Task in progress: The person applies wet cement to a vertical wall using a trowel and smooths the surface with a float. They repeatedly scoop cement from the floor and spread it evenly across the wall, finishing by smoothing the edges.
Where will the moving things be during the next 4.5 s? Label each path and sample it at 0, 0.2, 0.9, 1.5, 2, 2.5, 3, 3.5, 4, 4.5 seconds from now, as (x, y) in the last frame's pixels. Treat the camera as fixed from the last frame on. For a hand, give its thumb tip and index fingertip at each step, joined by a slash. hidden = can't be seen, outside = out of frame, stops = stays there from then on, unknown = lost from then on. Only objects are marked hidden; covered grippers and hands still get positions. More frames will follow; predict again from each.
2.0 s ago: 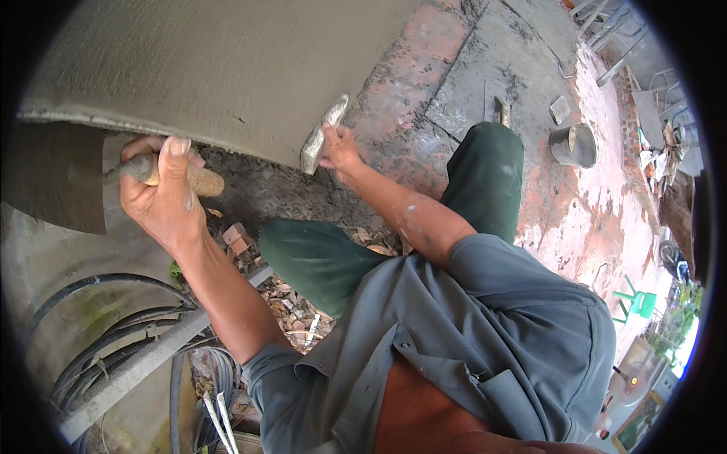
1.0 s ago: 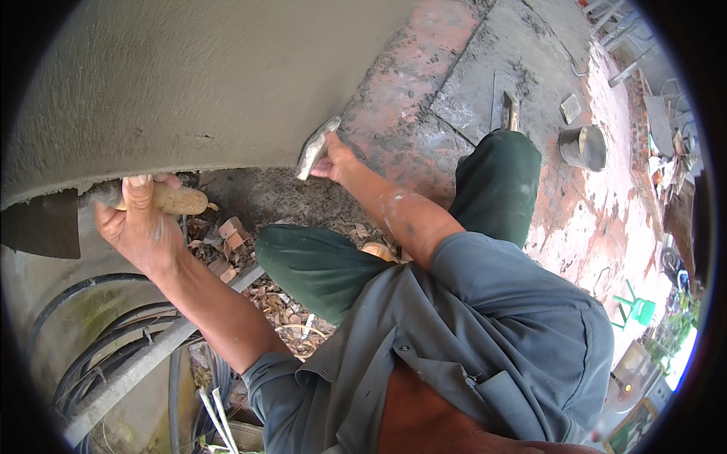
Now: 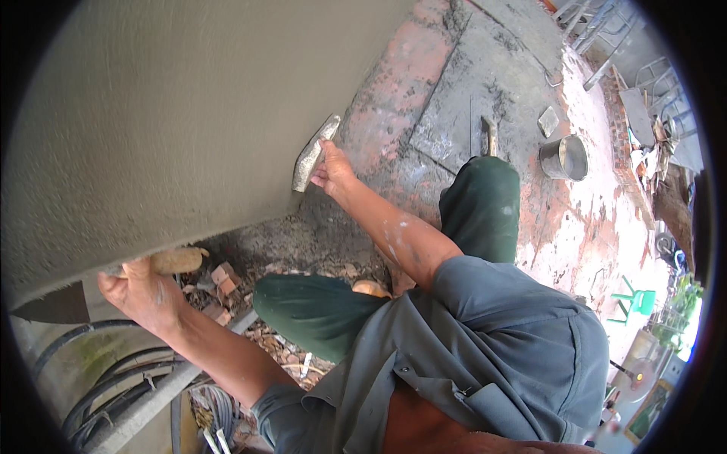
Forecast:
pointed steel trowel with wooden handle: (97, 284) (97, 285) (132, 299) (219, 258) (224, 254) (227, 258) (228, 265) (229, 266) (227, 282) (227, 282)
white rectangular plastering float: (315, 152) (337, 84) outside (367, 4) (337, 43) (360, 63) (330, 140) (375, 48) (396, 38) (358, 85)
left hand: (135, 249)/(120, 233) (138, 252)/(124, 235) (152, 268)/(138, 258) (179, 256)/(173, 250) (177, 254)/(159, 244) (190, 257)/(180, 253) (184, 267)/(160, 259) (178, 267)/(161, 258) (175, 284)/(165, 271) (171, 286)/(161, 272)
right hand: (319, 138)/(318, 144) (341, 74)/(350, 79) outside outside (346, 27)/(376, 9) (362, 61)/(374, 58) (335, 130)/(339, 133) (384, 36)/(381, 43) (403, 27)/(396, 34) (362, 76)/(359, 83)

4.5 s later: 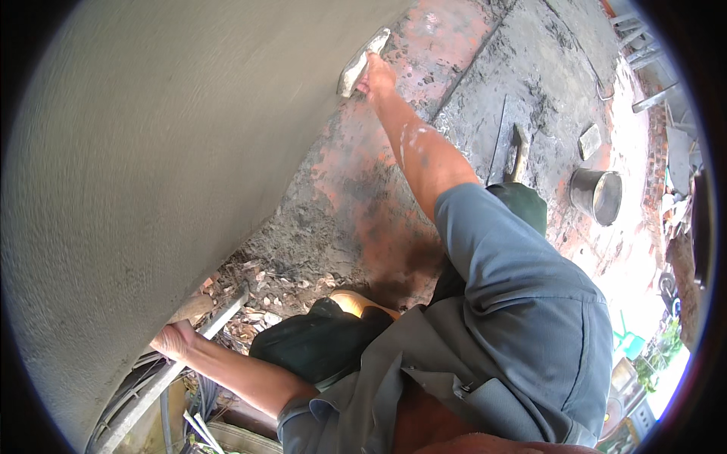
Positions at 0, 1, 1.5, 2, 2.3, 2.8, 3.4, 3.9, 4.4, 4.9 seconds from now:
pointed steel trowel with wooden handle: (191, 309) (143, 317) (129, 402) (281, 247) (288, 218) (287, 211) (254, 215) (240, 220) (362, 153) (496, 96)
white rectangular plastering float: (362, 62) (275, 175) (423, 86) (569, 39) (583, 47) (579, 42) (567, 34) (552, 45) (596, 89) (575, 148)
left hand: (138, 322)/(131, 299) (149, 303)/(145, 288) (133, 380)/(139, 364) (296, 272)/(289, 273) (300, 247)/(292, 248) (297, 238)/(287, 241) (271, 242)/(262, 251) (263, 251)/(257, 264) (379, 199)/(358, 196) (489, 127)/(478, 122)
right hand: (368, 52)/(364, 59) (278, 158)/(287, 166) unknown

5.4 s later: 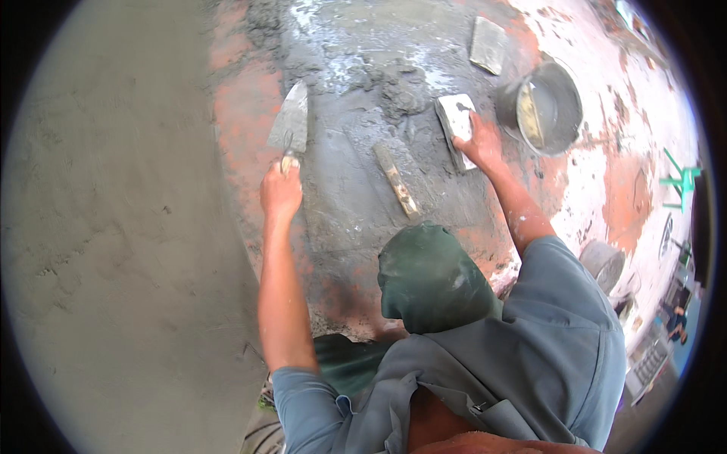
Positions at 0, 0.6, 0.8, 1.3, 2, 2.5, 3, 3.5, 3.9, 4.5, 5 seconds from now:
pointed steel trowel with wooden handle: (290, 133) (374, 112) (374, 118) (273, 152) (212, 152) (194, 200) (154, 227) (87, 169) (52, 171) hidden hidden
white rectangular plastering float: (459, 131) (460, 125) (463, 126) (459, 121) (262, 81) (235, 122) (223, 97) (210, 116) (269, 121) (280, 95) (312, 79)
left hand: (293, 162)/(288, 170) (382, 114)/(376, 138) (371, 112)/(373, 130) (270, 162)/(283, 176) (246, 212)/(225, 202) (214, 250)/(230, 230) (218, 271)/(190, 252) (130, 234)/(112, 234) (77, 169)/(81, 181) unknown
right hand: (457, 139)/(473, 112) (456, 142)/(470, 112) (454, 145)/(473, 117) (451, 128)/(470, 106) (295, 60)/(266, 66) (238, 132)/(231, 91) (255, 60)/(217, 78) (245, 63)/(210, 93) (300, 78)/(264, 98) (316, 62)/(278, 75) (357, 46)/(316, 55)

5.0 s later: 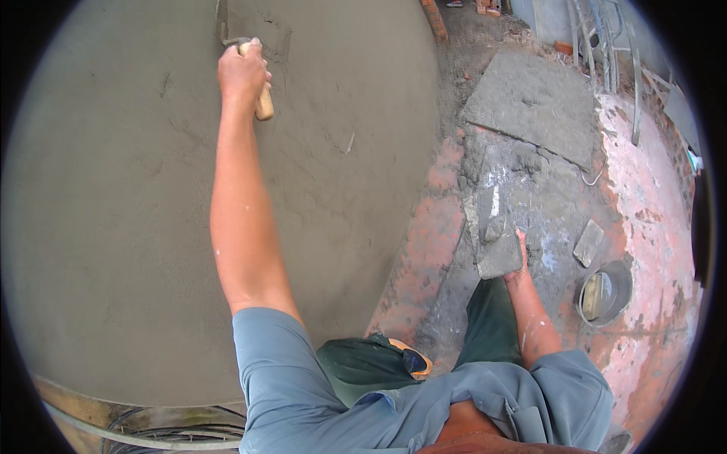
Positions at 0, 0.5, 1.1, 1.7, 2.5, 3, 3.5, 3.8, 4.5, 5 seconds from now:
pointed steel trowel with wooden handle: (229, 39) (202, 38) (155, 147) (185, 228) (457, 216) (420, 262) (409, 297) (405, 285) (409, 293) (409, 293)
white rectangular plastering float: (492, 233) (496, 231) (488, 224) (477, 215) (540, 231) (607, 293) (596, 301) (617, 278) (200, 78) (166, 75)
left hand: (262, 44)/(265, 53) (220, 36)/(226, 45) (166, 155)/(179, 158) (214, 233)/(226, 233) (464, 252)/(461, 254) (412, 287)/(410, 287) (407, 315)/(400, 313) (408, 307)/(401, 304) (411, 312)/(403, 308) (409, 315)/(402, 309)
right hand: (517, 227)/(498, 221) (519, 227)/(500, 222) (514, 222)/(495, 217) (501, 208)/(477, 202) (535, 241)/(547, 225) (604, 289)/(609, 300) (597, 287)/(602, 298) (612, 279)/(623, 279) (200, 80)/(197, 32) (152, 74)/(154, 33)

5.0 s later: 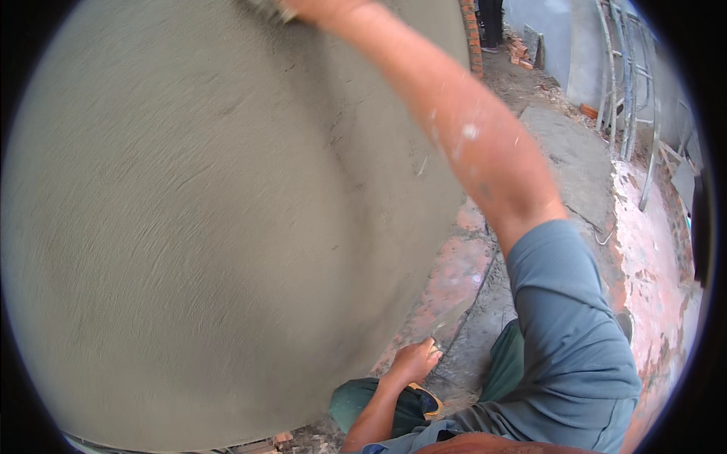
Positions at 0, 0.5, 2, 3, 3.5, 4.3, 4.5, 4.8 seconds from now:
white rectangular plastering float: (270, 6) (150, 11) (288, 52) (403, 43) (408, 55) (366, 117) (282, 124) (380, 142)
right hand: outside (215, 20)/outside (268, 34)/outside (388, 23)/(405, 6) (395, 37)/(414, 21) (351, 141)/(371, 90) (307, 166)/(318, 108) (353, 152)/(381, 113)

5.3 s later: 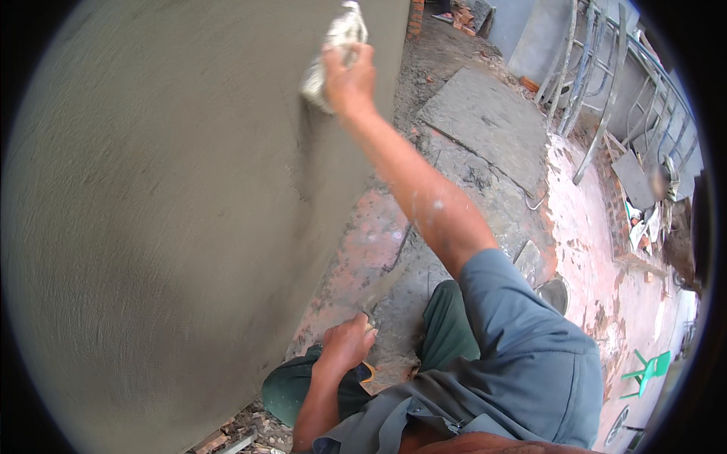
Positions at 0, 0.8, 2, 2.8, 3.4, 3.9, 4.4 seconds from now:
white rectangular plastering float: (334, 57) (302, 60) (163, 113) (263, 69) (307, 58) (352, 71) (284, 136)
right hand: (326, 37)/(352, 36) (296, 45)/(324, 20) (174, 184)/(166, 95) unknown

